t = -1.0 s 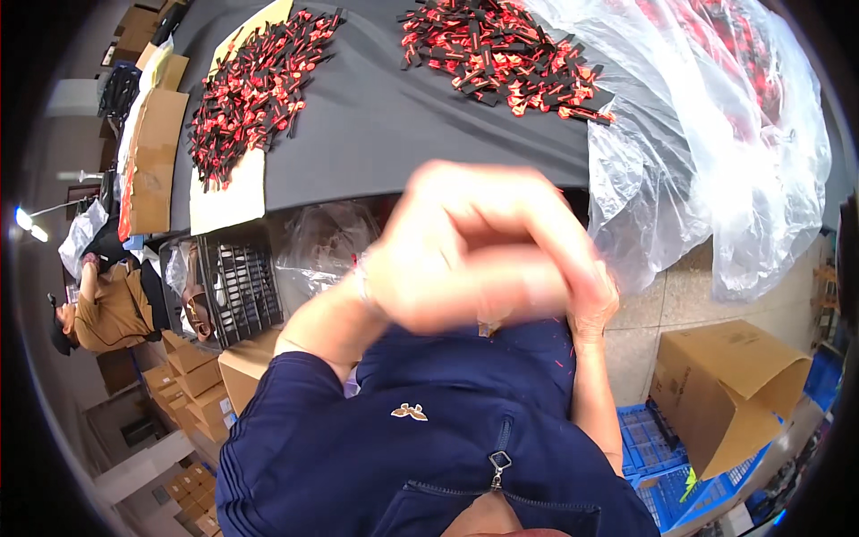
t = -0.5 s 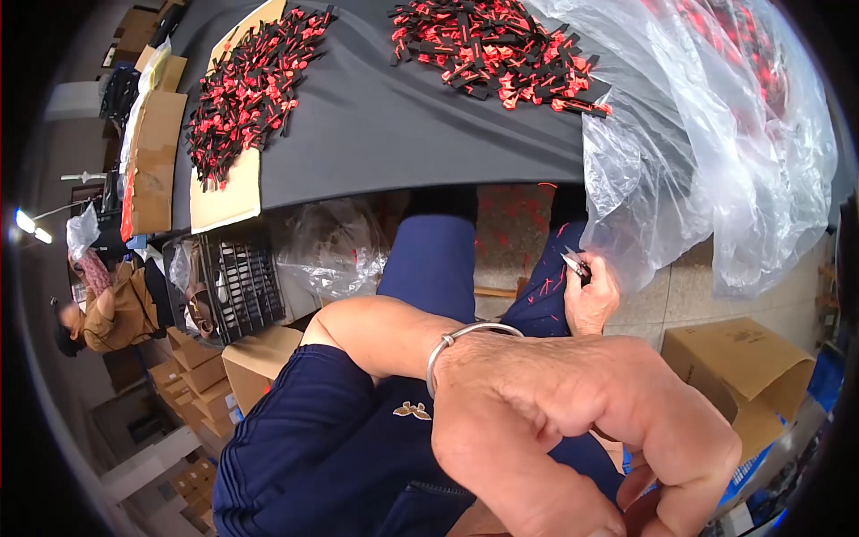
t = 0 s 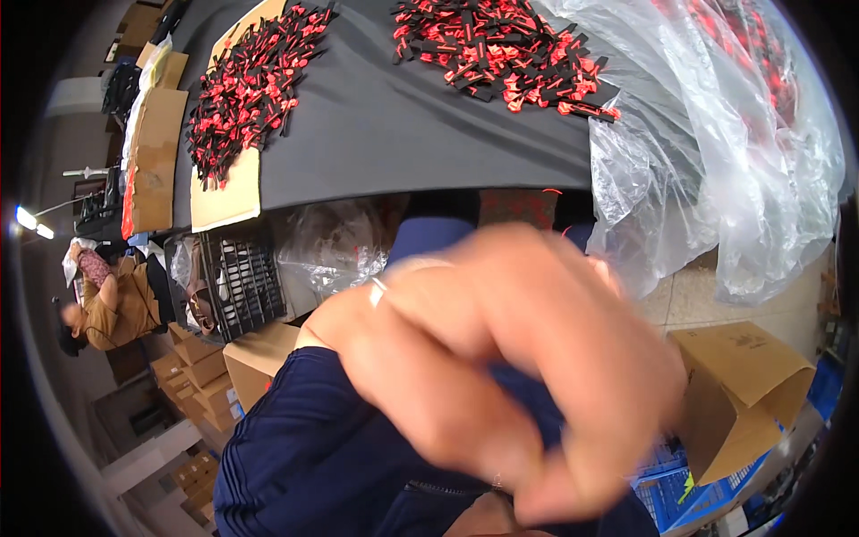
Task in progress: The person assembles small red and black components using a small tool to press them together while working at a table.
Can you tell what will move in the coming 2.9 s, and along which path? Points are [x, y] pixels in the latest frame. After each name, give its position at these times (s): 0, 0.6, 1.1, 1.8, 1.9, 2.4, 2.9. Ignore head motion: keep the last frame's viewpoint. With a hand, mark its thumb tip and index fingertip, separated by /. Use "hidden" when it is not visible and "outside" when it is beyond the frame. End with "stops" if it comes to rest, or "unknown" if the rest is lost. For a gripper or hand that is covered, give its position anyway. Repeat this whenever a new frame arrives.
small metal thread snips: [579, 268] [577, 268] [579, 278] [571, 297] [571, 297] [567, 292] [576, 293]
small red and black fabric piece: hidden hidden [462, 114] [551, 283] [551, 283] [549, 276] [549, 267]
left hand: [522, 405]/[538, 432] [433, 61]/[429, 52] [445, 123]/[453, 124] [532, 287]/[535, 284] [534, 287]/[537, 285] [534, 284]/[540, 283] [527, 271]/[534, 273]
right hand: [578, 269]/[586, 263] [577, 266]/[584, 262] [577, 276]/[583, 273] [561, 301]/[583, 295] [561, 301]/[583, 295] [557, 297]/[571, 286] [564, 296]/[578, 289]

